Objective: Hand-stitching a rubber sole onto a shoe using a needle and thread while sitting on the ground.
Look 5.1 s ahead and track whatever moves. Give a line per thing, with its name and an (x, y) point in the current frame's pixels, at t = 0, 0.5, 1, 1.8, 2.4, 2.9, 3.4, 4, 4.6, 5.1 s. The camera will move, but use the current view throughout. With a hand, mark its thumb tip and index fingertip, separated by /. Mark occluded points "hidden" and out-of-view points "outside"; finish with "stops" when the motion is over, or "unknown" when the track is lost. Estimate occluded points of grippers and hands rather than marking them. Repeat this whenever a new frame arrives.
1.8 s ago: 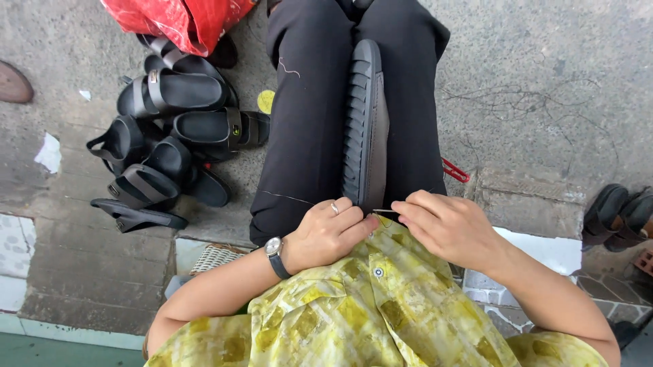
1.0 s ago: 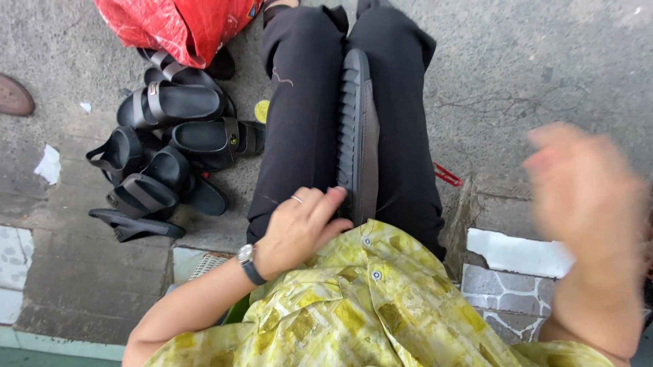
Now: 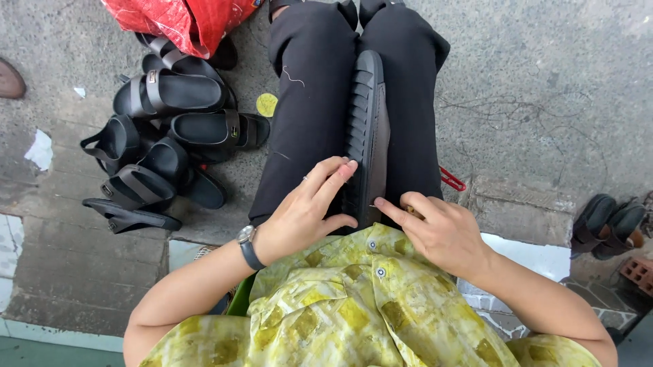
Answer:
wooden-handled stitching awl: (406, 211) (384, 206) (380, 206) (400, 218) (415, 226) (407, 205) (389, 203) (382, 202) (394, 213) (410, 205)
thin stitching thread: (283, 157) (278, 176) (273, 193) (292, 199) (428, 188) (289, 159) (281, 177) (274, 195) (292, 196) (277, 193)
left hand: (357, 220)/(354, 163) (364, 219)/(361, 165) (352, 215)/(350, 192) (375, 237)/(365, 229) (352, 149)/(363, 180) (357, 203)/(356, 150) (366, 216)/(362, 154) (350, 209)/(347, 188) (372, 225)/(367, 227) (356, 211)/(345, 218)
right hand: (407, 219)/(379, 199) (384, 214)/(374, 198) (384, 217)/(373, 200) (571, 185)/(542, 210) (400, 225)/(390, 221) (408, 210)/(381, 194) (393, 212)/(374, 194) (381, 212)/(374, 193) (407, 220)/(391, 212) (394, 227)/(396, 175)

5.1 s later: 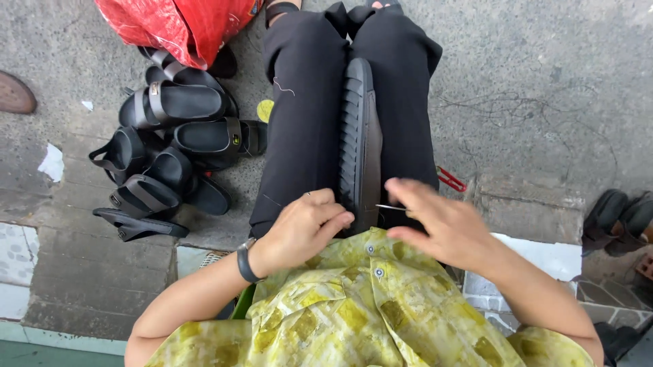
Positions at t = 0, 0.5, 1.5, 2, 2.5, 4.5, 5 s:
gray shoe with black rubber sole: (359, 145) (364, 146) (362, 145) (362, 143) (358, 142) (366, 148) (375, 152)
wooden-handled stitching awl: (404, 211) (393, 210) (378, 201) (398, 207) (388, 219) (407, 226) (409, 221)
left hand: (351, 217)/(341, 225) (320, 96)/(341, 133) (356, 219)/(338, 193) (359, 204)/(354, 188) (367, 221)/(359, 228) (374, 204)/(365, 204) (377, 225)/(375, 224)
right hand: (390, 233)/(390, 182) (385, 218)/(379, 202) (375, 209)/(374, 192) (410, 210)/(385, 196) (404, 220)/(396, 216) (391, 233)/(390, 227) (388, 225)/(391, 226)

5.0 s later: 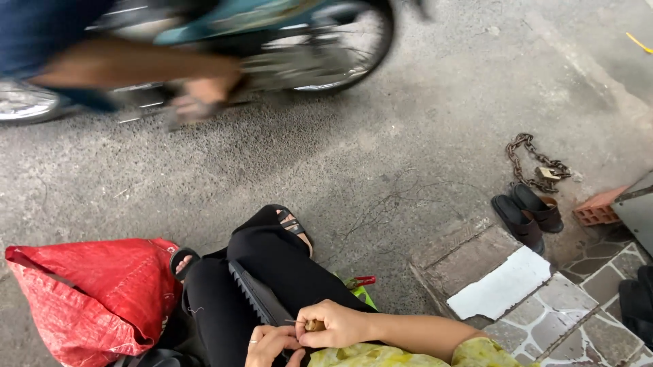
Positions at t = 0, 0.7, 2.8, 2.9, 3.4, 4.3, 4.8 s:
gray shoe with black rubber sole: (263, 302) (264, 303) (270, 322) (271, 312) (265, 303) (267, 301) (253, 300)
wooden-handled stitching awl: (311, 325) (316, 315) (372, 249) (413, 210) (322, 325) (314, 316) (304, 317)
left hand: (302, 348)/(300, 348) (297, 343)/(302, 330) (302, 364)/(265, 339) (302, 357)/(268, 335) (255, 352)/(269, 357) (180, 264)/(198, 279) (285, 342)/(245, 306)
right hand: (300, 339)/(303, 339) (305, 329)/(308, 328) (370, 214)/(377, 199) (428, 168)/(435, 161) (312, 334)/(302, 330) (304, 328)/(294, 327) (311, 320)/(284, 314)

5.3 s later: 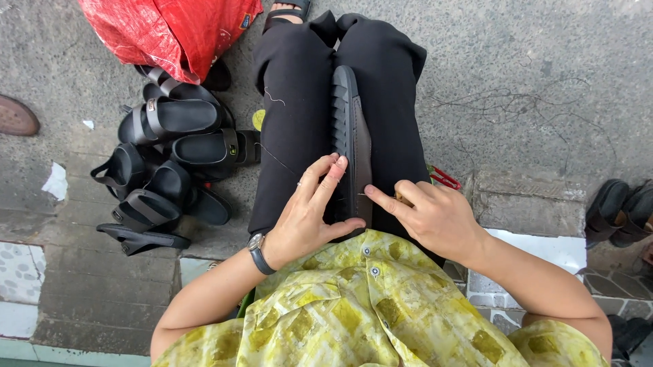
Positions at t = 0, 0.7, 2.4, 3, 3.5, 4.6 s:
gray shoe with black rubber sole: (352, 149) (348, 150) (350, 170) (349, 156) (342, 153) (336, 150)
wooden-handled stitching awl: (397, 199) (371, 196) hidden (392, 208) (393, 193) (366, 194)
thin stitching thread: (280, 163) hidden hidden hidden hidden (247, 191)
left hand: (364, 221)/(345, 158) (352, 217)/(333, 174) (358, 240)/(330, 210) (306, 104)/(329, 149) (344, 207)/(335, 147) (328, 199)/(335, 193)
right hand: (399, 202)/(366, 188) (372, 207)/(362, 189) (432, 217)/(422, 169) (375, 205)/(368, 202) (392, 200)/(366, 184) (362, 200)/(354, 185)

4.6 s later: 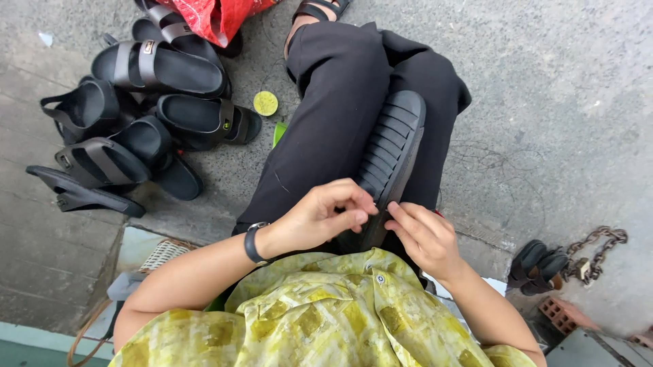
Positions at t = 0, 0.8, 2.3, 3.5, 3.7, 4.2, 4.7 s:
wooden-handled stitching awl: (396, 215) (391, 211) hidden (422, 216) (404, 211) (395, 215) (397, 219)
thin stitching thread: (282, 183) (284, 187) (433, 204) (324, 151) hidden hidden hidden
left hand: (366, 213)/(373, 209) (359, 208)/(360, 192) (379, 222)/(367, 190) (375, 219)/(394, 161) (375, 217)/(394, 159) (364, 211)/(345, 205) (365, 220)/(368, 192)
right hand: (388, 219)/(389, 204) (383, 219)/(389, 201) (472, 227)/(469, 196) (417, 220)/(400, 198) (402, 220)/(393, 200) (388, 221)/(394, 206) (394, 224)/(390, 210)

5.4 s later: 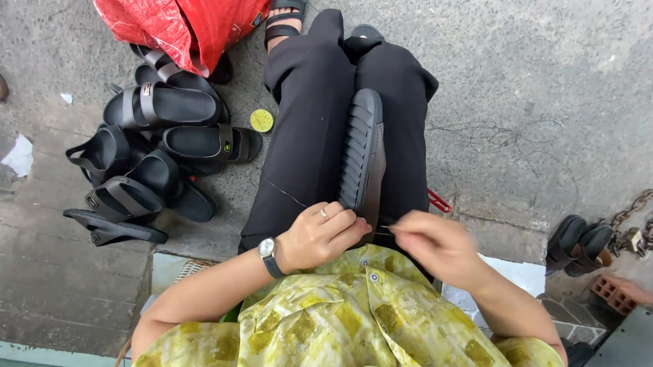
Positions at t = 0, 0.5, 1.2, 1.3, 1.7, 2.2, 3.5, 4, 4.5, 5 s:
wooden-handled stitching awl: (394, 229) (413, 234) (409, 206) (409, 205) (403, 206) (382, 202) (398, 212) (394, 203) (404, 199) (384, 195)
thin stitching thread: (288, 195) (361, 208) (300, 175) (291, 170) (282, 174) (273, 179) (278, 191) (287, 170) (297, 149) (282, 170)
left hand: (367, 221)/(359, 227) (348, 211)/(359, 220) (349, 192)/(355, 148) (361, 212)/(362, 158) (362, 214)/(361, 157) (353, 216)/(322, 220) (356, 206)/(344, 208) (329, 74)/(330, 102) (364, 211)/(368, 145) (361, 213)/(332, 207)
right hand: (397, 235)/(389, 227) (395, 229)/(388, 225) (407, 211)/(380, 194) (407, 211)/(382, 193) (405, 212)/(382, 194) (380, 208)/(379, 190) (394, 220)/(386, 186) (391, 211)/(388, 188) (410, 207)/(382, 187) (378, 205)/(383, 188)

